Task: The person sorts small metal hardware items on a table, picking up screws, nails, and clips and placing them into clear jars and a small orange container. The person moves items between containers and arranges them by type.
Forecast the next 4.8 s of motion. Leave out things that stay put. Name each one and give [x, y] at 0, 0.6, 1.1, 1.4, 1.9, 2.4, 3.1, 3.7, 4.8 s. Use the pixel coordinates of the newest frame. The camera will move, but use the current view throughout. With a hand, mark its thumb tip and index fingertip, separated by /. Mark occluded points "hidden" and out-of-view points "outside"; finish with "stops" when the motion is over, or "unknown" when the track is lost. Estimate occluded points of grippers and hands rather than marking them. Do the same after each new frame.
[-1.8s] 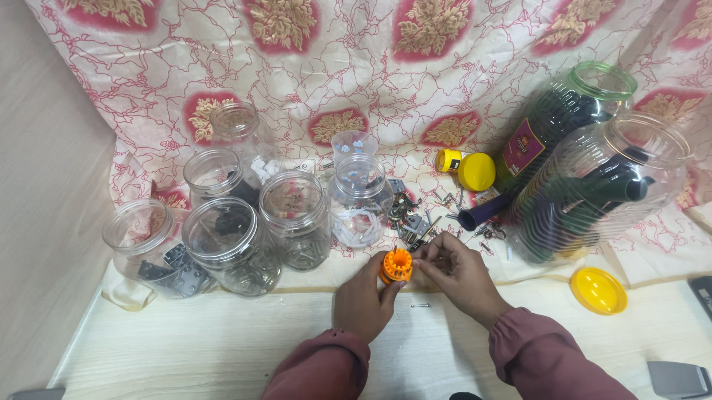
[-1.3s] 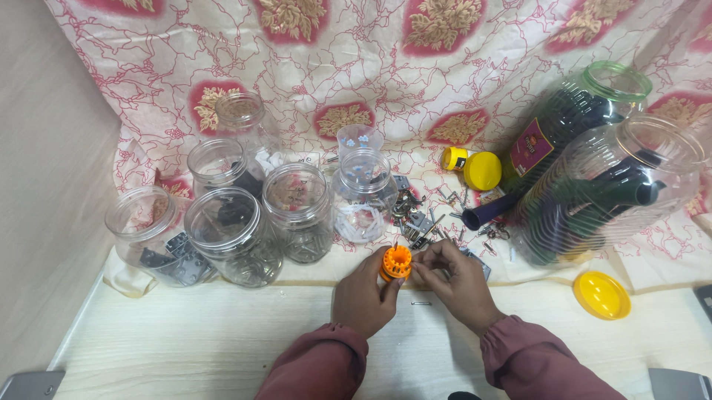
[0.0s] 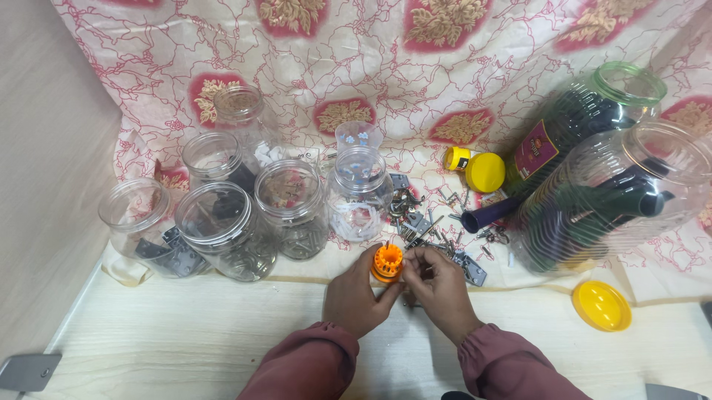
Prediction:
orange screwdriver bit holder: [387, 262] [384, 255] [390, 258] [390, 256] [391, 257] [385, 255] [377, 252] [390, 254] [383, 260]
left hand: [399, 285]/[378, 247] [389, 274]/[370, 242] [393, 274]/[378, 243] [394, 270]/[375, 240] [397, 272]/[377, 241] [390, 272]/[369, 239] [383, 268]/[361, 242] [397, 271]/[379, 242] [394, 275]/[373, 246]
right hand: [406, 267]/[407, 258] [398, 262]/[402, 256] [402, 274]/[409, 258] [440, 264]/[447, 249] [472, 243]/[472, 235] [443, 217]/[437, 193] [463, 207]/[454, 202] [483, 241]/[481, 233] [435, 251]/[455, 248]

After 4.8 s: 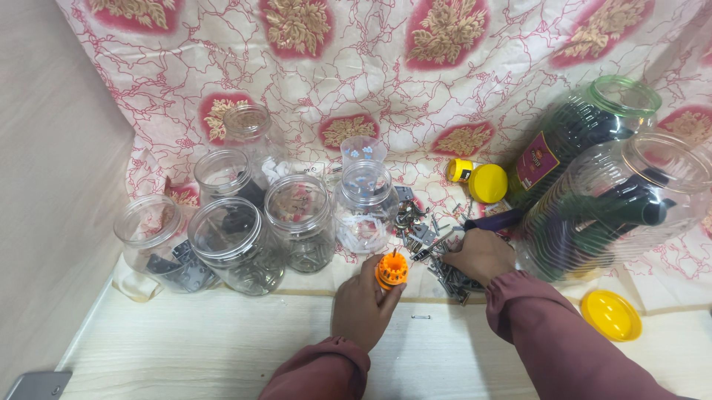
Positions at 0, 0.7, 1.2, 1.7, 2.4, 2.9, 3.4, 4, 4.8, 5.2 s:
thin metal screwdriver bit: hidden [432, 236] [418, 258] [412, 262] [408, 260] [398, 266] [398, 266] hidden hidden hidden
left hand: [403, 285]/[381, 256] [400, 281]/[378, 258] [394, 281]/[374, 254] [389, 281]/[372, 256] [394, 282]/[380, 248] [392, 283]/[379, 248] [392, 282]/[379, 250] [392, 284]/[381, 251] [399, 284]/[381, 255] [393, 287]/[377, 254]
right hand: [442, 260]/[462, 257] [440, 248]/[439, 237] [425, 263]/[425, 257] [419, 267]/[417, 253] [419, 268]/[412, 258] [403, 274]/[402, 264] [406, 274]/[404, 265] [406, 274]/[421, 262] [481, 271]/[491, 260] [459, 253]/[471, 252]

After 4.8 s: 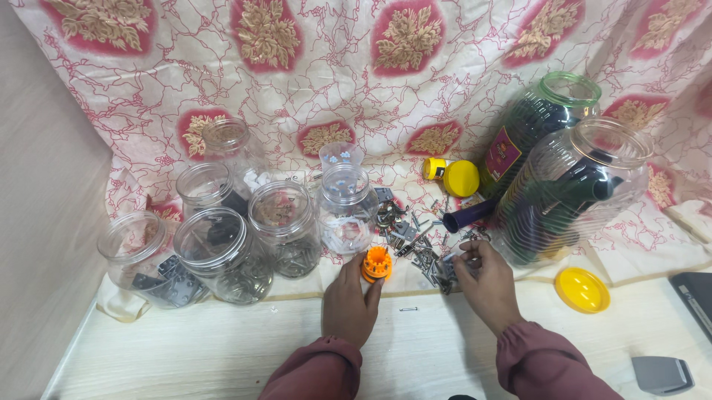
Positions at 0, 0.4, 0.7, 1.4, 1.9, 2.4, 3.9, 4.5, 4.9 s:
dark purple plastic cone: [468, 216] [468, 216] [468, 216] [468, 216] [468, 216] [455, 209] [437, 213] stops
thin metal screwdriver bit: hidden hidden hidden hidden hidden hidden hidden [405, 242] [394, 257]
right hand: [455, 261]/[463, 251] [435, 247]/[445, 245] [420, 233]/[424, 231] [429, 212]/[421, 208] [427, 211]/[432, 203] [419, 227]/[413, 222] [428, 246]/[430, 244] [413, 245]/[405, 237] [404, 257]/[394, 257]

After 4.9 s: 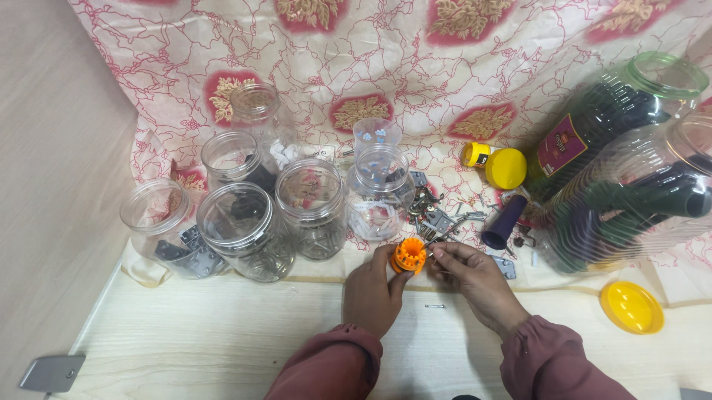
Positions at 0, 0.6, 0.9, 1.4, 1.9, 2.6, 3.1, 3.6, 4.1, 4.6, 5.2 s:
right hand: [441, 252]/[430, 251] [430, 262]/[434, 250] [428, 262]/[438, 257] [430, 262]/[452, 265] [427, 264]/[429, 251] [426, 263]/[437, 262] [430, 264]/[437, 247] [431, 291]/[430, 284] [442, 274]/[438, 265] [435, 261]/[431, 250] [444, 256]/[435, 245]

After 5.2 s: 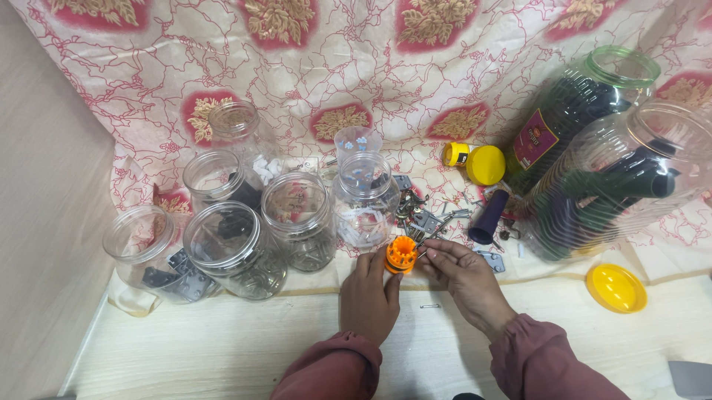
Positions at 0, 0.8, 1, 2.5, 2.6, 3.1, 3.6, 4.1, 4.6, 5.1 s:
thin metal screwdriver bit: [421, 256] [437, 238] [436, 245] [411, 258] hidden hidden hidden hidden hidden hidden
right hand: [435, 255]/[426, 245] [450, 248]/[448, 232] [445, 252]/[448, 234] [419, 272]/[414, 255] [423, 280]/[415, 253] [458, 282]/[460, 274] [479, 253]/[475, 247] [456, 231]/[452, 219] [457, 234]/[452, 225] [456, 234]/[454, 229]

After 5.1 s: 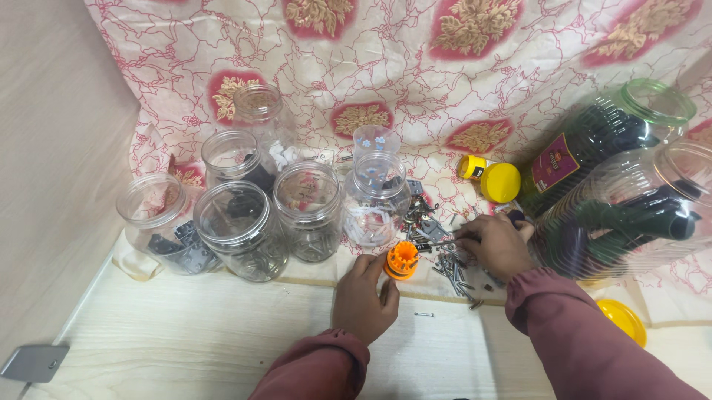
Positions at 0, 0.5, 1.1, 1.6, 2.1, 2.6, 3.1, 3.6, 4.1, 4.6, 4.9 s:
small safety pin: [424, 314] [424, 314] [424, 314] [424, 314] [424, 314] [424, 314] [424, 314] [423, 314] [429, 300] hidden hidden
thin metal screwdriver bit: hidden hidden [467, 200] [427, 238] [422, 253] [417, 256] hidden hidden hidden hidden hidden
right hand: [462, 245]/[460, 240] [459, 245]/[461, 237] [474, 203]/[465, 200] [442, 250]/[440, 242] [430, 261]/[427, 247] [423, 261]/[421, 248] [421, 260]/[427, 246] [432, 313]/[435, 296] [436, 306]/[438, 298] [465, 279]/[470, 277] [461, 278]/[465, 276]

